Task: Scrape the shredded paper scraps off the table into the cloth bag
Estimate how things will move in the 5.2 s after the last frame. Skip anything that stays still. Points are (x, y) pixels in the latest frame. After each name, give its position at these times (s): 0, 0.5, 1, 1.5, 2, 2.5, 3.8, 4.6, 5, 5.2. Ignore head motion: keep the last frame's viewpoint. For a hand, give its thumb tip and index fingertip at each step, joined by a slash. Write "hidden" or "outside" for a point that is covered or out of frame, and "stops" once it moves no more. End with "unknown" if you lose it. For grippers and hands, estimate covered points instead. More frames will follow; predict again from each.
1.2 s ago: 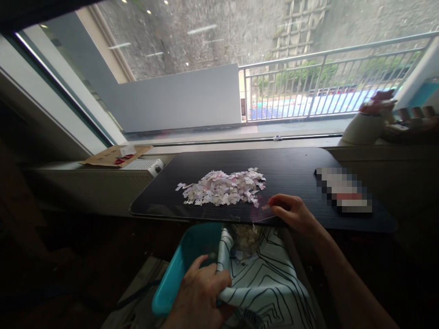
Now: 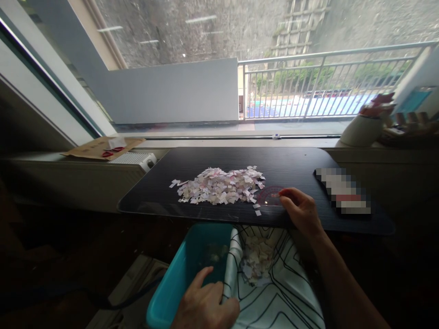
pink transparent protractor: (270, 196) (269, 206) (270, 201) (270, 195) (261, 204) (262, 205) (269, 194) (268, 200) (270, 197) (265, 200)
teal plastic bin: (192, 267) (197, 263) (197, 265) (215, 258) (218, 259) (220, 257) (211, 258) (192, 266) stops
black-striped pale cloth bag: (271, 278) (274, 277) (275, 278) (291, 277) (295, 278) (295, 278) (286, 275) (266, 279) stops
left hand: (231, 306)/(225, 316) (221, 292)/(226, 308) (231, 299)/(229, 313) (244, 296)/(245, 311) (250, 303)/(248, 307) (260, 310)/(251, 305) (248, 303)/(243, 300) (225, 317)/(223, 314) (230, 321)/(222, 318) (231, 317)/(224, 316)
right hand: (282, 197)/(279, 198) (280, 202)/(277, 204) (282, 200)/(279, 202) (280, 197)/(277, 197) (271, 203)/(268, 201) (272, 206)/(268, 206) (277, 196)/(274, 197) (279, 201)/(276, 202) stops

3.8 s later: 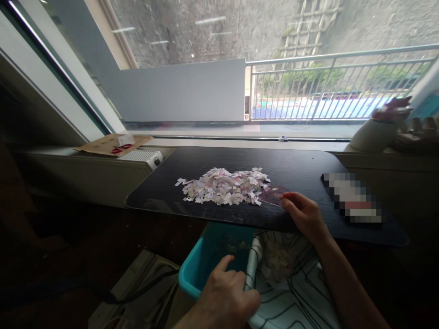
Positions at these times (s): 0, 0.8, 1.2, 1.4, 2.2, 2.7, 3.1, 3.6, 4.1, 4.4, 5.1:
pink transparent protractor: (274, 196) (273, 203) (275, 200) (270, 202) (279, 204) (276, 193) (263, 199) (279, 202) (276, 202) (277, 203) (272, 216)
teal plastic bin: (214, 258) (195, 265) (195, 266) (196, 265) (196, 264) (201, 261) (199, 260) (200, 261) (201, 261) (200, 261) (221, 254)
black-striped pale cloth bag: (289, 281) (268, 283) (269, 282) (271, 282) (269, 279) (271, 275) (269, 274) (270, 276) (270, 278) (270, 279) (296, 281)
left hand: (250, 306)/(245, 303) (227, 319)/(224, 315) (231, 323)/(224, 319) (233, 319)/(226, 317) (221, 296)/(225, 311) (232, 303)/(227, 313) (234, 301)/(226, 310) (226, 295)/(229, 307) (230, 299)/(229, 309) (230, 302)/(230, 309) (265, 318)/(254, 299)
right hand: (282, 200)/(279, 200) (285, 204)/(281, 206) (285, 203)/(281, 205) (283, 204)/(279, 206) (288, 204)/(287, 208) (285, 199)/(284, 199) (275, 201)/(273, 203) (288, 205)/(288, 207) (287, 204)/(286, 206) (289, 205)/(287, 208) (286, 216)/(284, 218)

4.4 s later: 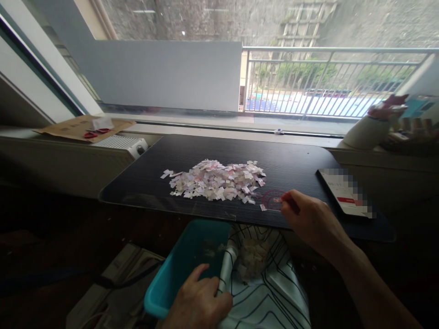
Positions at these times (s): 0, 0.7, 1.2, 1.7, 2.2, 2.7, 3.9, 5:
pink transparent protractor: (273, 200) (267, 213) (268, 211) (266, 215) (269, 202) (265, 195) (262, 205) (256, 199)
teal plastic bin: (189, 261) (211, 253) (210, 252) (184, 255) (191, 254) (196, 254) (209, 253) (207, 253)
black-striped pale cloth bag: (263, 277) (289, 279) (288, 279) (264, 278) (269, 277) (276, 276) (289, 278) (287, 277)
left hand: (220, 303)/(220, 311) (256, 318)/(246, 299) (252, 320)/(243, 304) (221, 305)/(219, 300) (230, 312)/(225, 302) (235, 315)/(228, 302) (255, 318)/(241, 303) (256, 323)/(243, 302)
right hand: (285, 203)/(283, 206) (282, 214)/(279, 216) (280, 215)/(278, 217) (276, 216)/(275, 219) (280, 208)/(277, 208) (277, 204)/(274, 203) (274, 211)/(271, 210) (267, 205)/(264, 205)

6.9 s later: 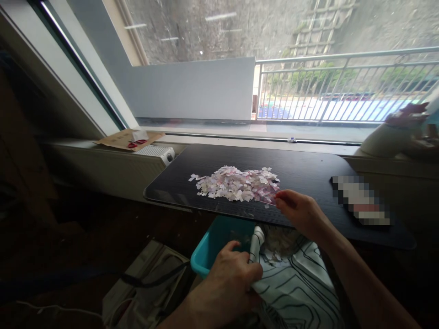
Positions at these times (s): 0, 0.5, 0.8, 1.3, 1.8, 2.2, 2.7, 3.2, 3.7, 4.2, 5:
pink transparent protractor: (268, 195) (277, 208) (278, 209) (270, 214) (277, 203) (274, 204) (268, 201) (272, 217) (262, 214) (265, 220) (270, 179)
teal plastic bin: (221, 242) (216, 247) (229, 244) (235, 242) (239, 240) (237, 239) (233, 239) (230, 238) (227, 238) (226, 238) (223, 237)
black-striped pale cloth bag: (289, 274) (290, 279) (299, 277) (307, 276) (310, 273) (308, 270) (304, 270) (301, 270) (297, 270) (297, 271) (290, 267)
left hand: (261, 299)/(254, 285) (259, 313)/(251, 297) (274, 312)/(264, 292) (281, 301)/(271, 282) (284, 293)/(274, 278) (281, 290)/(272, 275) (278, 288)/(269, 272) (274, 286)/(266, 271) (271, 284)/(263, 271) (270, 283)/(263, 271) (259, 287)/(255, 272)
right hand: (278, 201)/(275, 200) (285, 212)/(282, 213) (286, 213)/(283, 214) (281, 212)/(278, 217) (286, 207)/(283, 210) (284, 206)/(281, 209) (277, 206)/(274, 208) (283, 218)/(281, 223) (274, 216)/(271, 221) (276, 220)/(273, 227) (281, 183)/(278, 186)

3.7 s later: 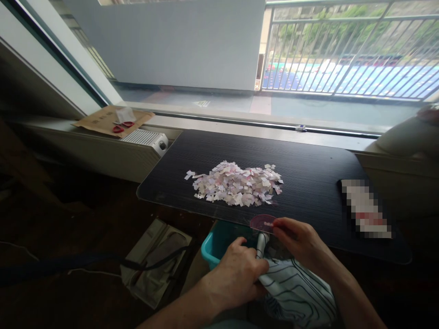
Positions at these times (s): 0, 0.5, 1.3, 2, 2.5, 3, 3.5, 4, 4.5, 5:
pink transparent protractor: (263, 224) (265, 231) (274, 183) (261, 178) (193, 165) (208, 176) (254, 179) (277, 197) (267, 204) (264, 209)
teal plastic bin: (226, 243) (225, 243) (222, 241) (211, 242) (196, 250) (192, 249) (203, 242) (212, 244) (211, 243) (200, 243)
black-striped pale cloth bag: (293, 281) (293, 281) (286, 274) (274, 266) (252, 254) (246, 253) (260, 258) (272, 270) (271, 271) (261, 267)
left hand: (267, 292)/(260, 278) (266, 291)/(260, 277) (256, 291)/(252, 277) (247, 292)/(241, 275) (224, 279)/(220, 276) (222, 276)/(216, 273) (235, 286)/(231, 269) (241, 290)/(240, 279) (240, 286)/(239, 276) (229, 276)/(229, 272)
right hand: (275, 229)/(271, 231) (277, 233)/(273, 238) (285, 190)/(281, 190) (266, 182)/(264, 184) (200, 161)/(196, 162) (211, 170)/(207, 175) (263, 175)/(258, 178) (285, 203)/(282, 206) (277, 208)/(271, 207) (277, 217)/(271, 215)

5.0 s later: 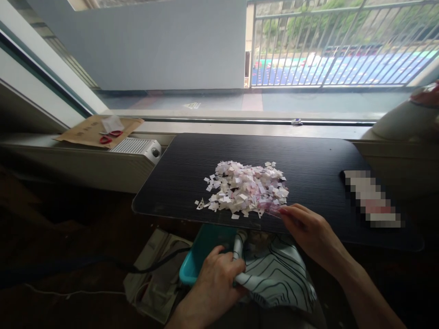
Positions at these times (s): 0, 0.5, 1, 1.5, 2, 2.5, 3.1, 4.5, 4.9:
pink transparent protractor: (271, 209) (282, 218) (288, 224) (286, 217) (290, 229) (289, 221) (279, 215) stops
right hand: (285, 217)/(279, 215) (295, 226)/(290, 226) (300, 231)/(295, 231) (299, 224)/(293, 222) (304, 236)/(298, 236) (304, 230)/(299, 229) (291, 220)/(285, 220) (294, 221)/(288, 221) (294, 224)/(289, 223)

